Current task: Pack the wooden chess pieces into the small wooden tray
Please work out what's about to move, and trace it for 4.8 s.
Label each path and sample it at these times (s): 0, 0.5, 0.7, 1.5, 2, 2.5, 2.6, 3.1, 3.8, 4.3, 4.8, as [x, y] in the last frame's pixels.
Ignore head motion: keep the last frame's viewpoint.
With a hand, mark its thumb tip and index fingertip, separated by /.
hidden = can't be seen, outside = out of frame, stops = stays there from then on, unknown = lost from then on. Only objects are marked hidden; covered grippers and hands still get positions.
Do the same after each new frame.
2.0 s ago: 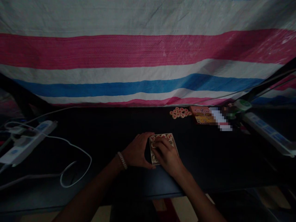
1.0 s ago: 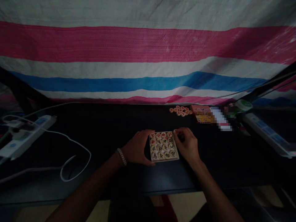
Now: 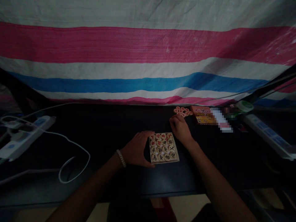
round wooden chess piece: [172, 120] [169, 143] [164, 143] stops
round wooden chess piece: hidden hidden hidden [180, 135] [172, 142] stops
round wooden chess piece: hidden hidden hidden hidden hidden [183, 115] [184, 117] [185, 141] [153, 151] stops
round wooden chess piece: hidden hidden hidden hidden hidden [187, 114] [187, 115] [186, 136] [186, 136] [183, 140] [175, 152]
right hand: [171, 122]/[168, 122] [171, 145]/[169, 142] [165, 147]/[162, 144] [179, 137]/[180, 136] [171, 146]/[170, 143] [181, 120]/[182, 113] [182, 121]/[181, 116] [184, 144]/[182, 142] [154, 155]/[152, 153] [184, 143]/[181, 140] [175, 153]/[174, 150]

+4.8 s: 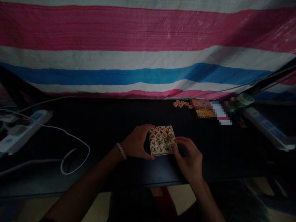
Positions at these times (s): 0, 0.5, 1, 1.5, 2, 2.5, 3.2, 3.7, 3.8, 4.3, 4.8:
round wooden chess piece: [174, 144] [160, 143] stops
round wooden chess piece: [176, 104] [176, 104] [175, 104] [180, 129] [167, 142] stops
round wooden chess piece: [180, 105] [180, 105] [180, 105] [180, 105] [180, 105] [181, 106] [184, 138] [173, 142] stops
round wooden chess piece: [190, 107] [190, 107] [190, 107] [190, 107] [190, 107] [190, 107] [190, 107] [190, 107] [190, 107] [188, 107] [184, 118]
right hand: [174, 145]/[173, 142] [163, 147]/[161, 142] [175, 113]/[173, 104] [180, 130]/[179, 130] [168, 147]/[166, 142] [176, 113]/[178, 104] [183, 137]/[183, 138] [172, 145]/[171, 144] [173, 145]/[171, 145] [181, 112]/[184, 105] [182, 121]/[180, 117]

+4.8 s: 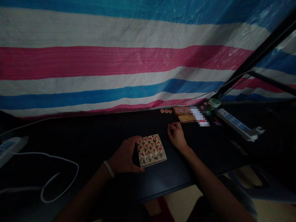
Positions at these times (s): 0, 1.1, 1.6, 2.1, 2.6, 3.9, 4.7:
round wooden chess piece: [169, 125] [144, 162] stops
round wooden chess piece: [162, 111] [162, 111] [162, 111] [162, 112] [171, 134] [150, 161] [150, 161]
round wooden chess piece: [166, 111] [166, 111] [166, 111] [166, 111] [166, 111] [166, 111] [159, 157]
right hand: [168, 128]/[167, 125] [145, 170]/[143, 163] [157, 155]/[156, 150] [161, 118]/[159, 112] [170, 135]/[168, 135] [165, 119]/[166, 110] [160, 161]/[158, 158]

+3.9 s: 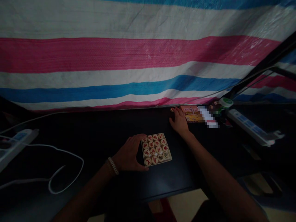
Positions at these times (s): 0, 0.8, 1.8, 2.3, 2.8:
round wooden chess piece: [173, 110] [164, 157] [161, 158] stops
round wooden chess piece: [177, 110] [177, 110] [175, 136] [168, 156] [168, 155]
right hand: [171, 117]/[172, 109] [165, 161]/[163, 158] [174, 136]/[173, 134] [170, 158]/[169, 150] [181, 129]/[184, 121]

